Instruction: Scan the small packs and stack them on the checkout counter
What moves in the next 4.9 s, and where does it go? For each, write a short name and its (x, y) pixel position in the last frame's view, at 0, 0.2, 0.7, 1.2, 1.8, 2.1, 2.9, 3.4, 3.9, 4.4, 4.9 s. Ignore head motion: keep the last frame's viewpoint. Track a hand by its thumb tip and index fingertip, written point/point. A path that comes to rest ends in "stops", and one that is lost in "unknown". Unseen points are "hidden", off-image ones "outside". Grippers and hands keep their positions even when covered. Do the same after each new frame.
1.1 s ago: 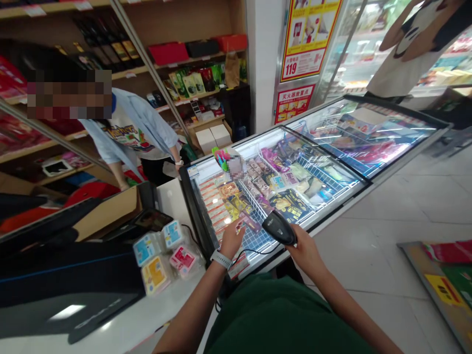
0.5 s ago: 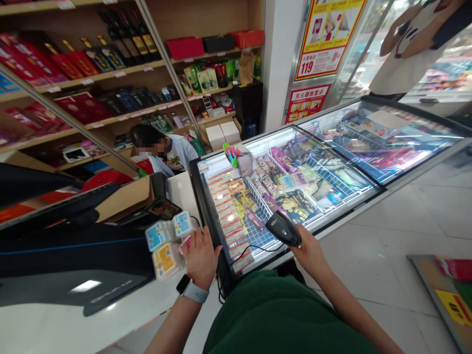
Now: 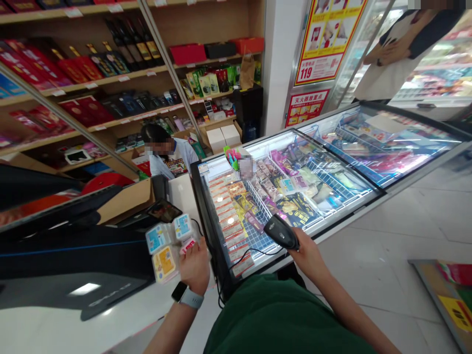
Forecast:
small clear pack with pink label: (189, 247) (189, 246) (199, 237) (232, 219) (245, 218) (241, 217) (244, 216) (243, 215) (239, 211) (241, 206) (241, 202)
left hand: (202, 254)/(203, 240) (201, 255)/(203, 240) (196, 242)/(199, 235) (228, 225)/(234, 219) (243, 226)/(238, 221) (240, 223)/(236, 219) (244, 224)/(234, 214) (245, 227)/(234, 214) (240, 219)/(230, 211) (240, 214)/(235, 212) (239, 211)/(234, 207)

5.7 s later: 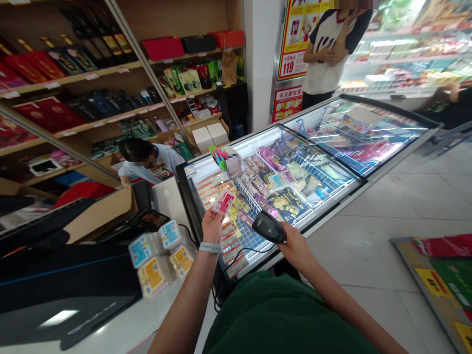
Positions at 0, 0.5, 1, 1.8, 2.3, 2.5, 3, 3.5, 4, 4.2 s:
small clear pack with pink label: (225, 203) (223, 202) (224, 203) (224, 203) (224, 203) (224, 203) (224, 204) (226, 203) (235, 202) (242, 200)
left hand: (224, 210)/(219, 209) (224, 210)/(218, 208) (224, 210)/(218, 208) (223, 211)/(218, 208) (224, 210)/(219, 208) (224, 210)/(219, 208) (224, 210)/(219, 207) (226, 211)/(220, 208) (236, 210)/(232, 209) (243, 206)/(239, 206)

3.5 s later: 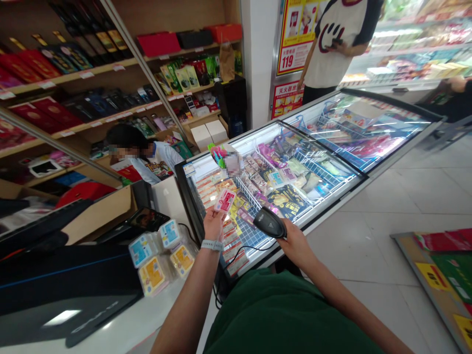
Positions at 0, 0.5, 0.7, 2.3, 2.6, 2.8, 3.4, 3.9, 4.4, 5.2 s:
black corded barcode scanner: (270, 223) (273, 221) (275, 220) (288, 215) (289, 214) (294, 210) (315, 199) (303, 198) (301, 202) (278, 215)
small clear pack with pink label: (225, 202) (234, 200) (242, 198) (277, 177) stops
left hand: (225, 209)/(219, 207) (236, 209)/(231, 207) (242, 204)/(239, 204) (276, 187)/(275, 186) (276, 190)/(275, 188) unknown
right hand: (281, 235)/(275, 225) (282, 234)/(277, 223) (284, 232)/(279, 221) (295, 228)/(291, 219) (295, 226)/(292, 217) (296, 223)/(295, 213) (319, 209)/(318, 201) (310, 209)/(307, 199) (304, 214)/(305, 203) (281, 227)/(281, 216)

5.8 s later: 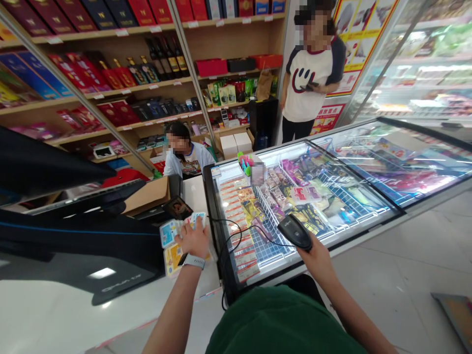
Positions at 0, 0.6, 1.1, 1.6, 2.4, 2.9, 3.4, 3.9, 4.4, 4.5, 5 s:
black corded barcode scanner: (295, 233) (294, 236) (294, 236) (293, 238) (291, 238) (290, 236) (289, 234) (287, 233) stops
small clear pack with blue label: (199, 219) (204, 221) (218, 225) (231, 224) (236, 214) (241, 207) (245, 202) stops
left hand: (205, 227)/(198, 218) (205, 228)/(196, 214) (220, 234)/(214, 218) (233, 231)/(224, 217) (233, 221)/(232, 216) (239, 214)/(235, 214) (241, 209)/(238, 205) stops
right hand: (300, 245)/(299, 234) (299, 248)/(297, 238) (299, 249)/(297, 238) (301, 252)/(297, 242) (298, 253)/(294, 243) (297, 251)/(293, 243) (296, 247)/(292, 239) (294, 247)/(290, 235) stops

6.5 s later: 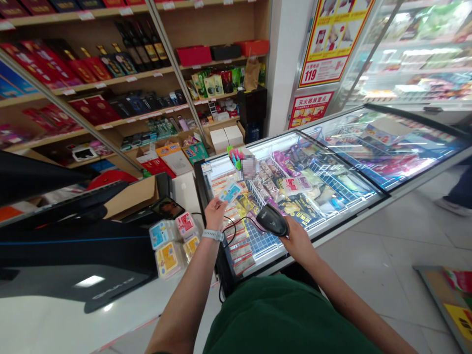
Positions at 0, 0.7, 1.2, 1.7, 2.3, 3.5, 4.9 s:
black corded barcode scanner: (272, 220) (272, 222) (283, 221) (301, 220) (308, 216) (285, 220) (300, 211)
small clear pack with blue label: (231, 194) (231, 195) (252, 200) (294, 186) (303, 181) stops
small clear pack with pink label: (186, 224) (186, 224) (186, 224) (186, 224) (186, 224) (186, 224) (214, 213)
left hand: (228, 202)/(224, 198) (230, 201)/(225, 200) (252, 204)/(248, 203) (294, 190)/(289, 190) (309, 181)/(304, 182) (225, 216)/(222, 206) (206, 214)/(208, 210)
right hand: (283, 233)/(278, 225) (283, 234)/(278, 223) (291, 233)/(287, 223) (308, 232)/(304, 223) (314, 227)/(310, 217) (291, 232)/(289, 224) (308, 224)/(302, 213)

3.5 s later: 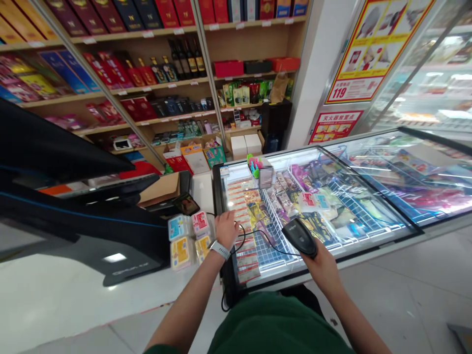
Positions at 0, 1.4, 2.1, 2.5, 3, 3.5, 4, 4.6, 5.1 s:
black corded barcode scanner: (299, 237) (317, 230) (310, 225) (304, 224) (299, 228) (296, 230) (293, 230) (293, 231) (294, 234)
small clear pack with pink label: (200, 222) (229, 217) (253, 229) (249, 226) (252, 219) (253, 213) stops
left hand: (238, 221)/(237, 211) (223, 216)/(225, 213) (251, 236)/(250, 228) (250, 234)/(239, 221) (253, 227)/(246, 217) (254, 221)/(247, 212) stops
right hand: (305, 251)/(304, 242) (324, 246)/(319, 233) (316, 239)/(312, 229) (310, 237)/(306, 227) (306, 242)/(303, 235) (308, 245)/(300, 230) (307, 244)/(299, 233) (306, 245)/(299, 235) (308, 248)/(300, 237)

